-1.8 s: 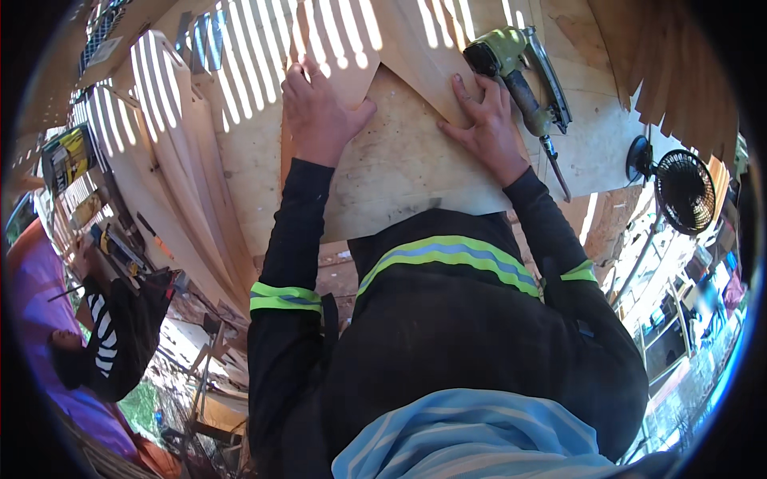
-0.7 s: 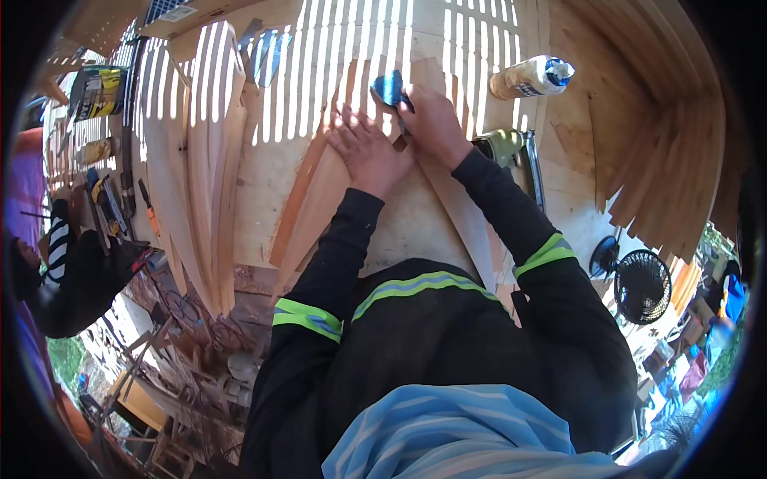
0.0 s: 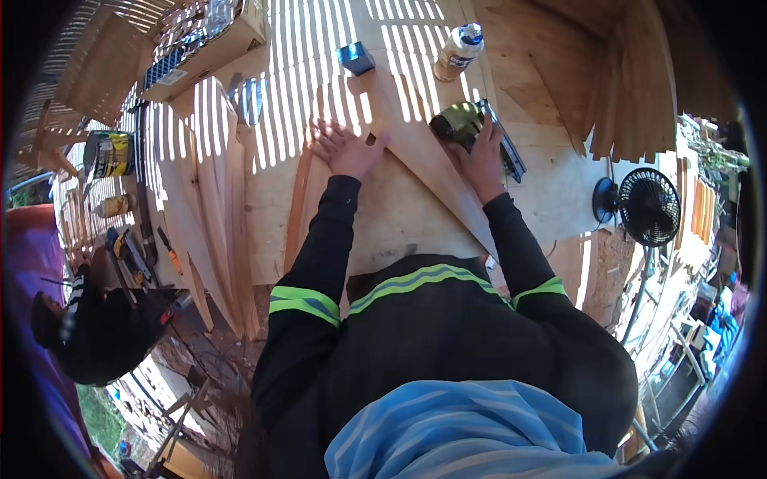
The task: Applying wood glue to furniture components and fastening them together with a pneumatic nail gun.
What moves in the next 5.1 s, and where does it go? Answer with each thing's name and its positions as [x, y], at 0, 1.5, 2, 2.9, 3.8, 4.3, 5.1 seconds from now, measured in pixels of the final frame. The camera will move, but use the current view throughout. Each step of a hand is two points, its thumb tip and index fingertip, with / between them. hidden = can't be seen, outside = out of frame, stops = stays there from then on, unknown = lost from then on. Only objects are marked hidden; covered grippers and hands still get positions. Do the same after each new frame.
green pneumatic nail gun: [477, 132] [404, 109] [394, 106] [397, 97] [397, 98] [396, 91] [384, 94]
left hand: [387, 134]/[330, 121] [395, 139]/[347, 118] unknown
right hand: [449, 145]/[486, 116] [399, 120]/[407, 118] [390, 117]/[395, 115] [392, 107]/[401, 109] [393, 107]/[398, 108] [390, 95]/[400, 100] [376, 91]/[380, 92]

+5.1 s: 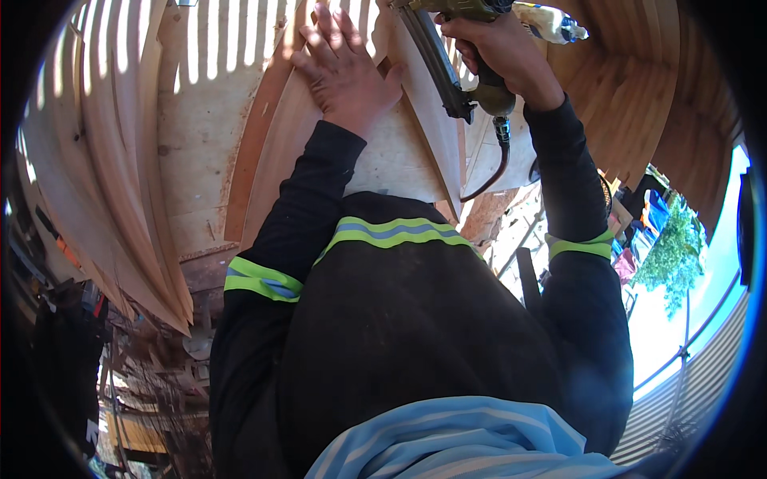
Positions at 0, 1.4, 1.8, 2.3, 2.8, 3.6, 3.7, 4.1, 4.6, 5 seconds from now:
V-shaped wooden leg assembly: [387, 26] [387, 26] [387, 26] [387, 26] [389, 22] [476, 327] [467, 308] [470, 286] [455, 178] [481, 234]
green pneumatic nail gun: [461, 34] [496, 108] stops
blue sponge: hidden hidden [389, 15] outside outside outside outside outside outside [367, 110]
right hand: [447, 21]/[451, 25] outside [389, 34]/[403, 18] outside [417, 172]/[442, 154] [493, 344]/[477, 261] [474, 254]/[483, 192] [426, 63]/[443, 38] outside [368, 129]/[366, 113]

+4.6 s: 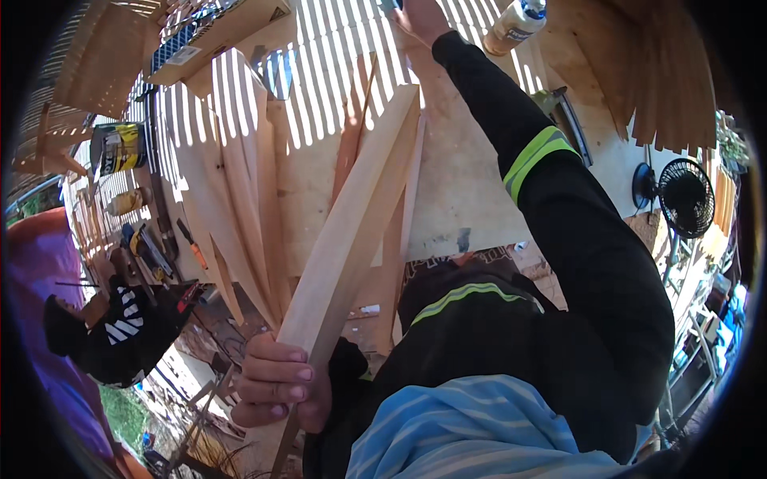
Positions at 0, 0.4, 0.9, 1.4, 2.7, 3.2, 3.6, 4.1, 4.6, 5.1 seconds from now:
V-shaped wooden leg assembly: [401, 144] [435, 178] [428, 179] [419, 190] [418, 165] [441, 145] [424, 105] [417, 79] stops
green pneumatic nail gun: [561, 120] [561, 120] [561, 120] [561, 120] [561, 120] [561, 120] [561, 120] [561, 120] [551, 127] [554, 98]
blue sponge: [391, 5] [433, 157] [430, 118] [427, 58] [451, 31] stops
left hand: [309, 408]/[276, 410] [304, 402]/[273, 407] [296, 390]/[264, 399] [289, 377]/[252, 385] [306, 300]/[306, 278] [397, 256]/[389, 232] [390, 220]/[381, 193] [416, 171]/[406, 138] [441, 153]/[434, 115] [433, 146]/[437, 114]
right hand: [393, 6]/outside [444, 176]/[440, 162] [422, 109]/[427, 110] [417, 71]/[426, 63] [500, 296]/[504, 277] [520, 273]/[534, 249] [505, 215]/[505, 190] [500, 189]/[502, 166] [539, 146]/[558, 119] [543, 104]/[547, 105]

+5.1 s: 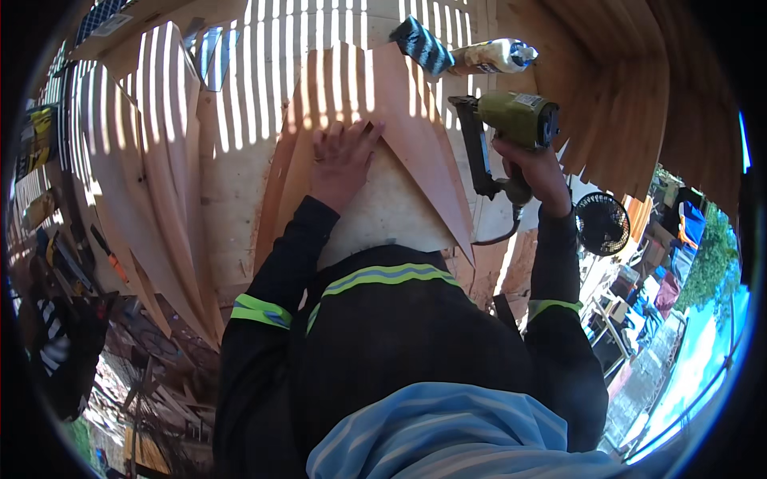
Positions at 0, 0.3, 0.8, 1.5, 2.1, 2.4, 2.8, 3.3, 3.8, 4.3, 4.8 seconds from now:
green pneumatic nail gun: [506, 138] [435, 105] [430, 105] [428, 101] [424, 105] [426, 100] [425, 99] [421, 89] [428, 83] [425, 81] [441, 105]
right hand: [494, 143]/[497, 142] [416, 116]/[422, 110] [409, 114]/[412, 103] [405, 113]/[409, 104] [403, 113]/[408, 103] [406, 107]/[412, 106] [403, 104]/[412, 104] [397, 95]/[407, 97] [403, 87]/[414, 93] [403, 82]/[420, 93] [422, 102]/[429, 110]

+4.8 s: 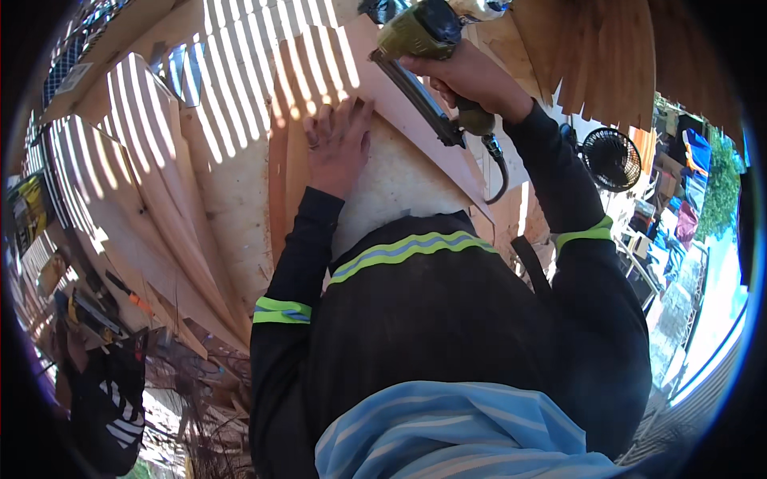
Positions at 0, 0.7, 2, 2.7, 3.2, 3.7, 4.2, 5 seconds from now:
V-shaped wooden leg assembly: [354, 62] [354, 62] [343, 96] [484, 301] [352, 351] [350, 381] [423, 463] outside
green pneumatic nail gun: [425, 66] [478, 110] stops
blue sponge: [381, 10] [374, 3] [330, 2] [330, 2] [330, 2] [330, 2] [330, 2] [675, 389]
left hand: [365, 134]/[369, 101] [324, 175]/[285, 128] [313, 219]/[272, 189] [348, 335]/[270, 373] [214, 289]/[123, 376] [296, 337]/[159, 395] [397, 432]/outside unknown
right hand: [406, 66]/[415, 73] [371, 18]/outside [424, 183]/[445, 152] [484, 271]/[509, 220] [429, 252]/[469, 245] [445, 239]/[487, 231] [400, 59]/[406, 34] [605, 323]/[709, 365]

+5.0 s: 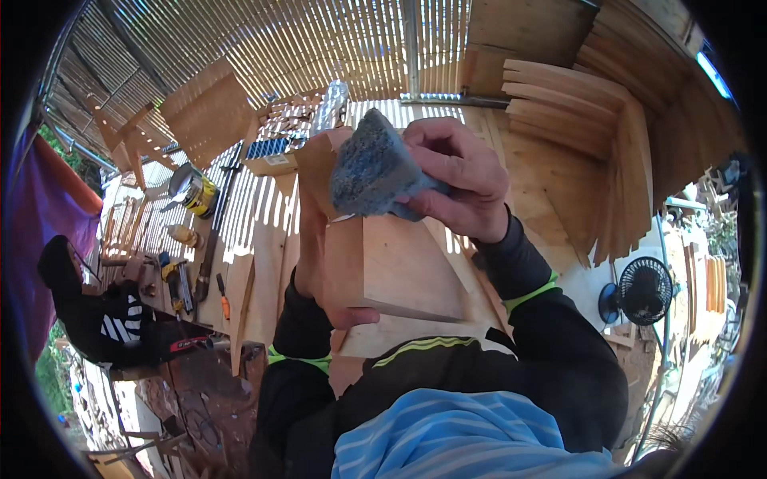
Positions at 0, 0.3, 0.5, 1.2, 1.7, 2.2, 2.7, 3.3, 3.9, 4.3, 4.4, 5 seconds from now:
V-shaped wooden leg assembly: [366, 222] [397, 234] [414, 224] [488, 187] [426, 281] [463, 202] hidden [652, 114] [620, 98] [620, 98] [620, 98] hidden
blue sponge: [378, 170] [409, 176] [468, 208] [472, 128] [440, 231] [430, 205] [420, 180] stops
tapered wooden leg piece: [268, 275] [268, 275] [268, 275] [268, 275] [268, 275] [268, 275] [268, 275] [268, 275] [268, 275] [268, 275] [268, 275] [340, 301]
left hand: [387, 293]/[328, 142] [411, 320]/[361, 146] [429, 320]/[374, 127] [489, 271]/[464, 105] [418, 345]/[343, 186] [585, 335]/[510, 165] [563, 52]/outside [522, 58]/[523, 44] [523, 119]/[520, 85] [295, 288]/[259, 268] [293, 284]/[254, 269] [314, 362]/[316, 335]
right hand: [413, 211]/[408, 168] [450, 209]/[441, 185] [484, 222]/[472, 204] [542, 207]/[508, 203] [455, 243]/[453, 219] [452, 310]/[472, 289] [609, 304]/[622, 279] [657, 207]/[653, 207] [657, 199]/[670, 189] [457, 326]/[452, 308] [417, 323]/[414, 305] [327, 298]/[335, 283]

